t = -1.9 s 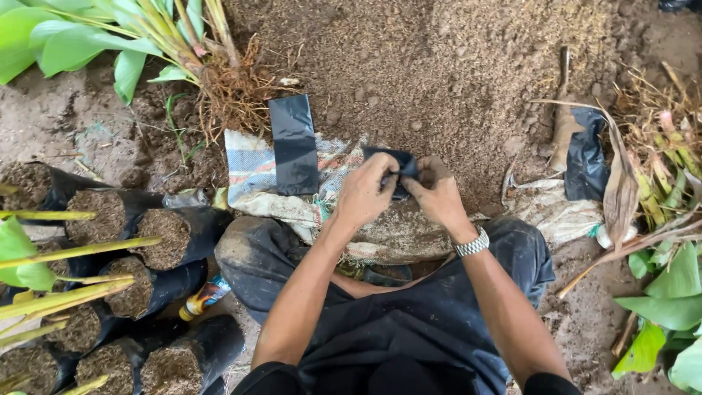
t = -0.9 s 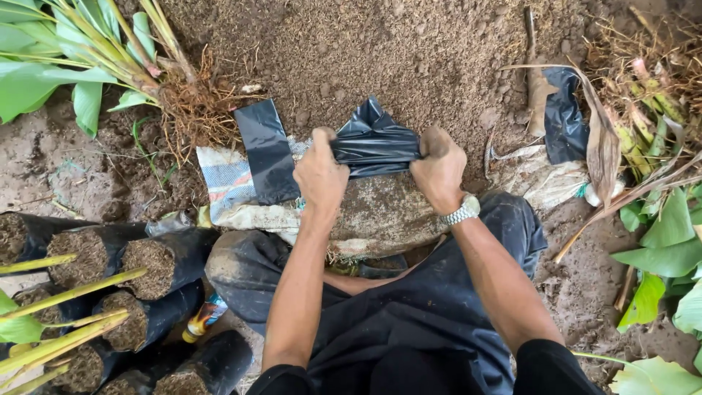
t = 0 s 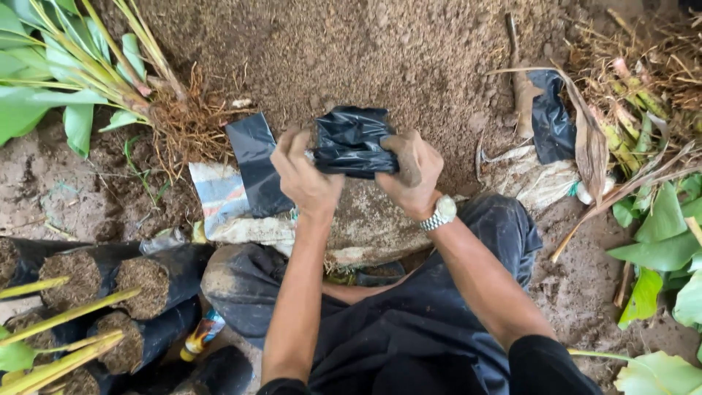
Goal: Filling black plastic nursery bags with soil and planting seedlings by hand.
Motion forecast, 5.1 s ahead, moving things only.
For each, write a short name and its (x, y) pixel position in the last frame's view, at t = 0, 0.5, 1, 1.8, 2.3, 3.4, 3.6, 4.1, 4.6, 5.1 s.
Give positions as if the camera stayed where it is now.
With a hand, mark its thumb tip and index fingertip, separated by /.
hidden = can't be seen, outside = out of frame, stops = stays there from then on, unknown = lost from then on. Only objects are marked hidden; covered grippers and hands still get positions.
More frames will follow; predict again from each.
black plastic nursery bag: (354, 143) (374, 168) (348, 185) (361, 169) (348, 153) (355, 166) (355, 166) (355, 166) (332, 151) (341, 165)
left hand: (329, 135)/(312, 131) (354, 166)/(357, 152) (333, 159)/(331, 158) (334, 123)/(336, 124) (314, 125)/(314, 113) (301, 12)/(287, 19) (323, 36)/(313, 44) (344, 112)/(332, 81) (321, 148)/(300, 135) (300, 148)/(304, 135)
right hand: (377, 155)/(382, 145) (388, 168)/(387, 154) (449, 131)/(411, 162) (409, 102)/(398, 125) (361, 96)/(363, 122) outside (355, 3)/(371, 24) (400, 78)/(384, 82) (381, 134)/(369, 137) (365, 141)/(364, 145)

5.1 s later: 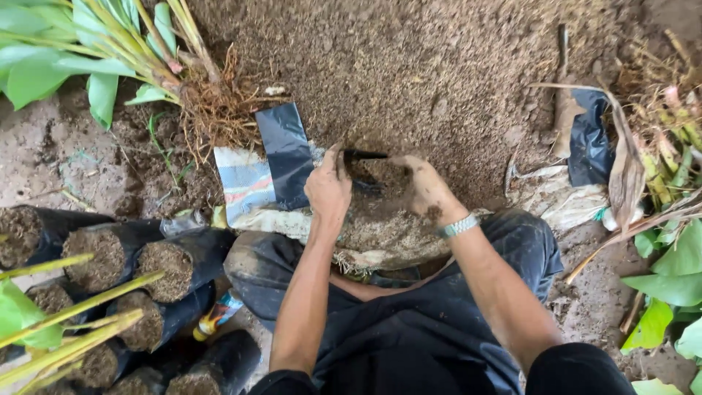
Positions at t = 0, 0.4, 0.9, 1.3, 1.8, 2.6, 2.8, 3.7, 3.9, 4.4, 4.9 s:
black plastic nursery bag: (374, 178) (380, 170) (351, 173) (376, 177) (371, 182) (376, 162) (376, 162) (382, 161) (370, 173) (368, 161) (380, 163)
left hand: (335, 158)/(340, 145) (355, 165)/(354, 138) (346, 173)/(356, 172) (350, 165)/(359, 155) (368, 144)/(376, 138) (321, 105)/(320, 106) (329, 78)/(302, 82) (366, 149)/(356, 133) (355, 144)/(357, 137) (356, 141)/(358, 138) (356, 171)/(350, 146)
right hand: (399, 154)/(395, 156) (450, 148)/(421, 157) (398, 122)/(376, 141) (383, 83)/(366, 99) (406, 129)/(392, 137) (394, 99)/(389, 96) (477, 16)/(472, 27) (428, 119)/(407, 120) (415, 134)/(397, 136) (384, 178)/(385, 173) (419, 169)/(410, 159)

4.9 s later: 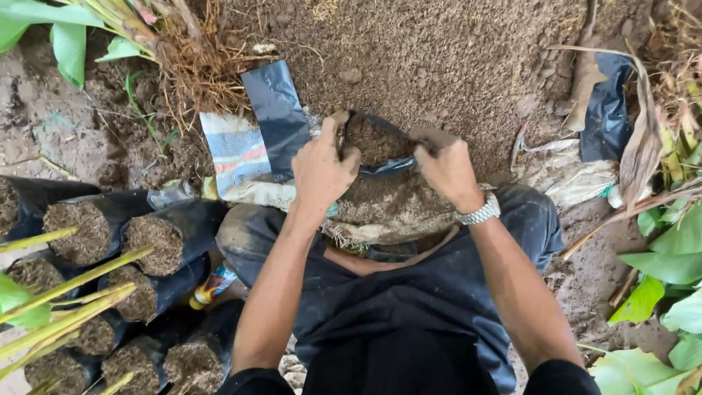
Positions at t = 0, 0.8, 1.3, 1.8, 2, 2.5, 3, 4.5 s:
left hand: (353, 155)/(347, 128) (380, 74)/(358, 78) (420, 109)/(420, 61) (362, 113)/(365, 106) (355, 112)/(363, 103) (363, 144)/(351, 114) (360, 142)/(351, 102) (385, 160)/(375, 146)
right hand: (421, 152)/(412, 141) (451, 97)/(434, 118) (450, 70)/(426, 85) (413, 89)/(416, 95) (398, 93)/(408, 95) (402, 135)/(421, 133) (421, 135)/(422, 118) (416, 128)/(409, 145)

